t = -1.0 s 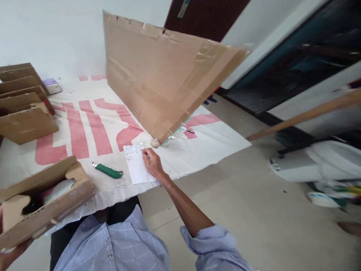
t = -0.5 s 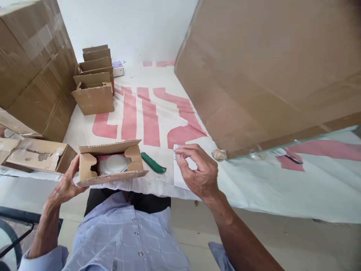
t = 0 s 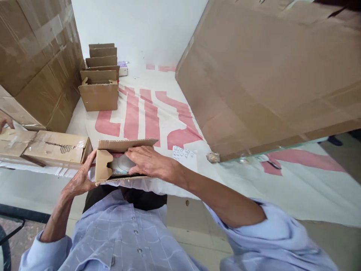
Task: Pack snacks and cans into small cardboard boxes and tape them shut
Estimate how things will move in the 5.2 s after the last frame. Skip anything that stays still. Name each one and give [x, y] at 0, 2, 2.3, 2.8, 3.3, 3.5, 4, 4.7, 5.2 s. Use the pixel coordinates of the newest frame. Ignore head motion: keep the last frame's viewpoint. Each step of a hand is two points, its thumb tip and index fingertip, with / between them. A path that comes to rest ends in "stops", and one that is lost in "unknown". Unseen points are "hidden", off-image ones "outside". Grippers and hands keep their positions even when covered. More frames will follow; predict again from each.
small cardboard box: [123, 161] [127, 160] [127, 160] [127, 160] [127, 160] [127, 160] [123, 158] [115, 134] [102, 107]
pink and white soft packet: [121, 164] [109, 107] [110, 115] [109, 70] [103, 106] [103, 107] [97, 101] [95, 98] hidden
right hand: [129, 170]/[127, 164] [125, 93]/[114, 101] [121, 101]/[113, 110] [119, 92]/[122, 49] [148, 128]/[145, 128] [162, 131]/[154, 135] [150, 163]/[147, 138] [142, 136]/[140, 128] [147, 150]/[145, 143]

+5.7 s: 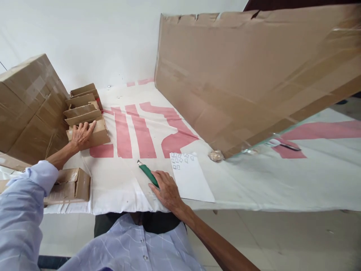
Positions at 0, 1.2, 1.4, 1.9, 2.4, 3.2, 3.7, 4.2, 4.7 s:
small cardboard box with torn top: [69, 186] [100, 187] [111, 185] [109, 185] [112, 188] [110, 188] [107, 187] [105, 186] [104, 186]
green utility knife: [148, 174] [147, 181] [147, 182] [138, 184] [126, 174] [99, 193] [121, 176] [156, 154] [140, 181]
left hand: [88, 140]/[95, 122] [97, 200]/[94, 168] [111, 202]/[103, 168] [93, 208]/[83, 177] [98, 212]/[85, 191] [97, 214]/[83, 193] [94, 212]/[81, 196] [91, 211]/[79, 195] [87, 209]/[79, 194]
right hand: [151, 182]/[149, 173] [154, 183]/[153, 178] [155, 183]/[154, 177] [144, 177]/[144, 170] [139, 172]/[138, 171] [112, 183]/[121, 186] [128, 171]/[131, 173] [157, 156]/[157, 155] [139, 174]/[138, 171]

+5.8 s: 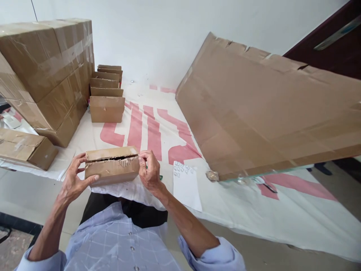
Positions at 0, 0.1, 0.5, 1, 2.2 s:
left hand: [98, 175]/[91, 162] [100, 176]/[94, 164] [102, 176]/[93, 151] [101, 166]/[101, 165] [102, 160]/[102, 157]
right hand: [142, 157]/[139, 160] [141, 158]/[139, 160] [136, 165]/[136, 162] [141, 158]/[136, 161] [142, 170]/[136, 171]

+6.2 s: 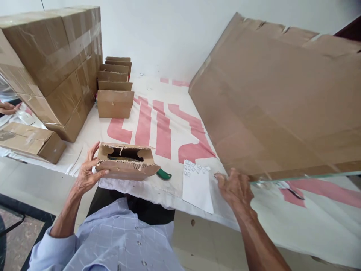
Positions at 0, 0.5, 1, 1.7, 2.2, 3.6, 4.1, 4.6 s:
small cardboard box with torn top: [126, 162] [125, 161] [123, 163] [124, 163] [123, 163] hidden hidden [130, 153]
crumpled tape wad: [219, 177] [217, 178] [217, 178] [217, 178] [217, 178] hidden [227, 166] [220, 169]
right hand: [217, 172]/[225, 165] [152, 152]/[150, 144] [121, 147]/[122, 153] [119, 144]/[120, 151] [112, 151]/[111, 150] [216, 148]/[206, 154] [236, 163]/[229, 166] [221, 170]/[217, 170]

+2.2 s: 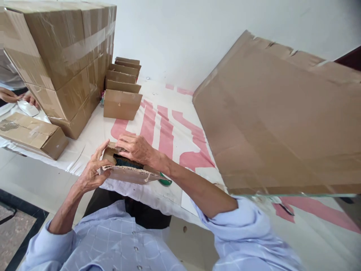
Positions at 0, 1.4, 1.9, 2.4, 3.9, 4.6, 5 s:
small cardboard box with torn top: [129, 165] hidden hidden [136, 155] [134, 162] [132, 162] [137, 168]
teal snack packet: [127, 162] [127, 162] [127, 162] [127, 162] [131, 164] [129, 159] [143, 143]
crumpled tape wad: [221, 187] hidden [226, 177] [219, 179] [224, 187] stops
right hand: [118, 151]/[117, 150] [222, 158]/[210, 163] [236, 174]/[229, 176] [220, 180]/[216, 180] [146, 160]/[143, 159] [135, 157]/[137, 160] [157, 136]/[159, 142]

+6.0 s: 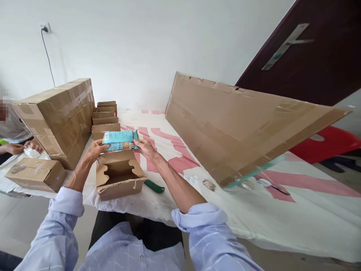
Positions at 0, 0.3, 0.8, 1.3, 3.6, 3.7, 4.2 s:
small cardboard box with torn top: [119, 177] [119, 177] [119, 177] [119, 177] [102, 132] stops
teal snack packet: [121, 141] [119, 142] [119, 146] [120, 130] hidden hidden hidden
green utility knife: [154, 186] [154, 186] [154, 186] [154, 186] [141, 178] [142, 180] [145, 183]
left hand: [112, 147]/[112, 144] [112, 147]/[110, 146] [110, 145]/[111, 148] [111, 135]/[108, 133] [114, 134]/[113, 134] [117, 140]/[115, 140] [31, 168]/[20, 167]
right hand: [132, 140]/[131, 143] [131, 142]/[131, 145] [129, 145]/[130, 149] [130, 130]/[131, 132] [140, 171]/[139, 169] [141, 174]/[141, 171] [149, 182]/[148, 179]

